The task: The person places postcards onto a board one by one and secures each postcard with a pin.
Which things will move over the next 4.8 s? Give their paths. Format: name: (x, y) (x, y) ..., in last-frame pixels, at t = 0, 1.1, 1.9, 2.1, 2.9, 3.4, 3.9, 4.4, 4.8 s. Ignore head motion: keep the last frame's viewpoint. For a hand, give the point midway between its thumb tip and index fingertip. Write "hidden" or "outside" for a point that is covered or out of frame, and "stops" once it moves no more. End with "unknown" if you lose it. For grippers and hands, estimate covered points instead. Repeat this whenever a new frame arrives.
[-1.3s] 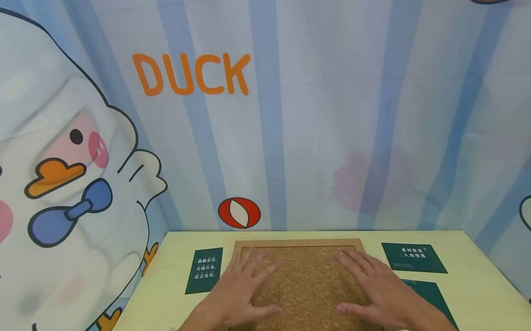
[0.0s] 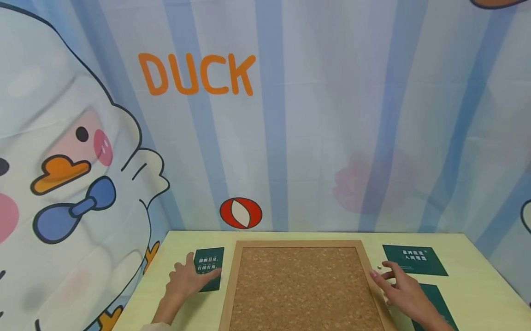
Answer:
green portrait postcard with three lines of white text: (207, 268) (206, 271) (222, 260) (234, 260) (255, 267) (257, 272) stops
left hand: (210, 254) (207, 258) (223, 249) (233, 247) (252, 254) (256, 261) stops
right hand: (365, 258) (368, 280) stops

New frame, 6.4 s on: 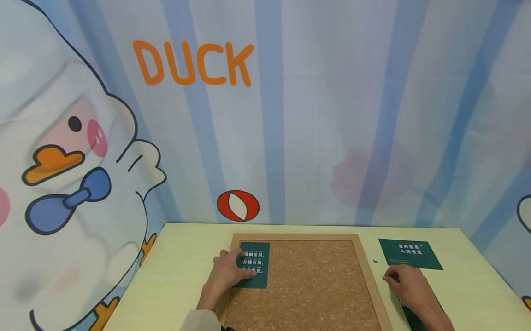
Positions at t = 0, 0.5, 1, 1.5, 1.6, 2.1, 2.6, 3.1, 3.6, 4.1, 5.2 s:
right hand: (375, 270) (376, 266) (367, 253) (336, 235) (327, 233) (287, 233) (268, 237) stops

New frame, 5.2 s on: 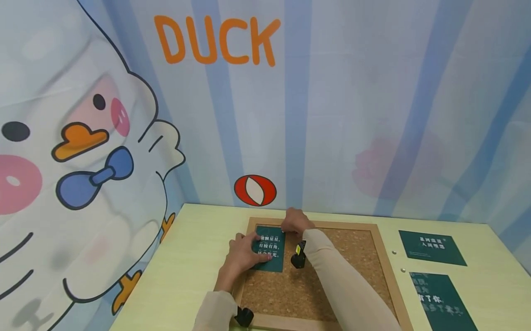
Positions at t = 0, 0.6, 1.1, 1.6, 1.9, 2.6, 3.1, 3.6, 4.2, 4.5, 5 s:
right hand: (284, 222) (285, 223) (286, 220) (311, 208) (339, 212) (405, 221) (425, 229) (429, 241) (435, 247) (438, 246) (436, 239)

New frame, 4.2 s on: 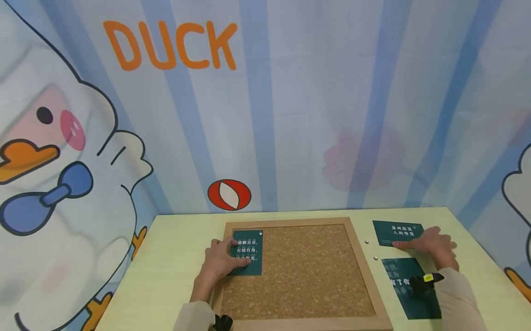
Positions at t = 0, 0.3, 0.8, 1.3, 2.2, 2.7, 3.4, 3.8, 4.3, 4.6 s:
green landscape postcard with two lines of white text: (401, 234) (401, 234) (404, 232) (397, 213) (323, 224) (298, 233) (290, 239) stops
right hand: (403, 233) (406, 232) (404, 226) (395, 208) (327, 217) (304, 223) (295, 231) (292, 235) stops

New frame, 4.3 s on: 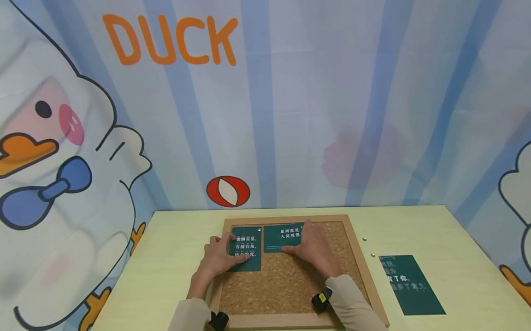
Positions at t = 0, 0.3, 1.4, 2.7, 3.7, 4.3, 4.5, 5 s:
left hand: (243, 240) (244, 232) (264, 222) stops
right hand: (290, 233) (291, 234) (292, 231) (357, 225) (356, 233) (350, 223) (343, 220) (318, 215)

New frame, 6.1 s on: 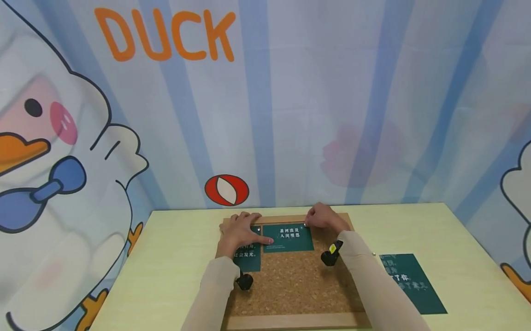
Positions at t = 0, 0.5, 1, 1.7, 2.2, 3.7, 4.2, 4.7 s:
left hand: (265, 222) (265, 223) (265, 223) (265, 223) (265, 223) (254, 219) (230, 226) (223, 247)

